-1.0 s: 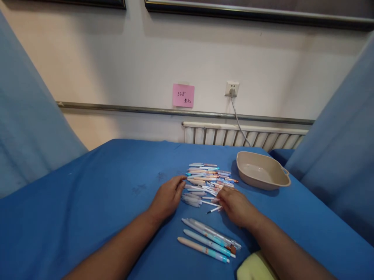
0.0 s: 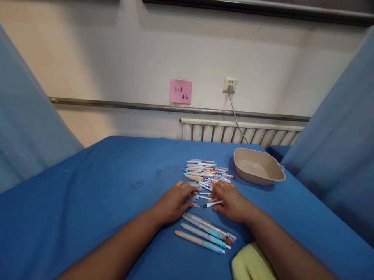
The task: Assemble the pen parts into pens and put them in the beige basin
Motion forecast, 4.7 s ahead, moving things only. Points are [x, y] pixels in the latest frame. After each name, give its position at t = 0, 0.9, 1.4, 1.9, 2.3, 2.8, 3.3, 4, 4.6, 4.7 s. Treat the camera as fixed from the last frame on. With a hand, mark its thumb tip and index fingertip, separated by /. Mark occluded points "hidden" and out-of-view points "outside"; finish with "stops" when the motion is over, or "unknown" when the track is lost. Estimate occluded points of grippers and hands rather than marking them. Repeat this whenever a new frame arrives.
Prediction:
white pen refill section: [213, 204] [207, 204] [205, 200] [205, 201] [205, 202] [205, 200] [199, 200] [203, 206] hidden hidden
left hand: [194, 206]/[200, 195] [199, 203]/[200, 200] [194, 193]/[199, 187] [199, 205]/[202, 184] [197, 198]/[200, 190] [200, 206]/[205, 187] [188, 195]/[192, 189] [193, 206]/[197, 198] [195, 207]/[199, 199] [196, 207]/[200, 200]
right hand: [216, 209]/[212, 199] [208, 209]/[209, 215] [210, 202]/[207, 202] [210, 204]/[206, 202] [209, 204]/[206, 203] [209, 203]/[206, 204] [219, 202]/[216, 201] [211, 209]/[211, 209] [220, 221]/[212, 218] [221, 224]/[215, 222]

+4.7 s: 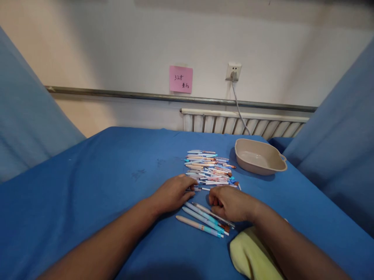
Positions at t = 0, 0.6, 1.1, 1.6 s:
clear pen with grey grip: [213, 215] [204, 195] [203, 190] [205, 192]
left hand: [194, 194]/[199, 187] [200, 197]/[203, 194] [203, 195]/[205, 176] [197, 187]/[202, 181]
right hand: [219, 210]/[213, 208] [210, 198]/[207, 199] [208, 193]/[204, 191] [210, 194]/[206, 192]

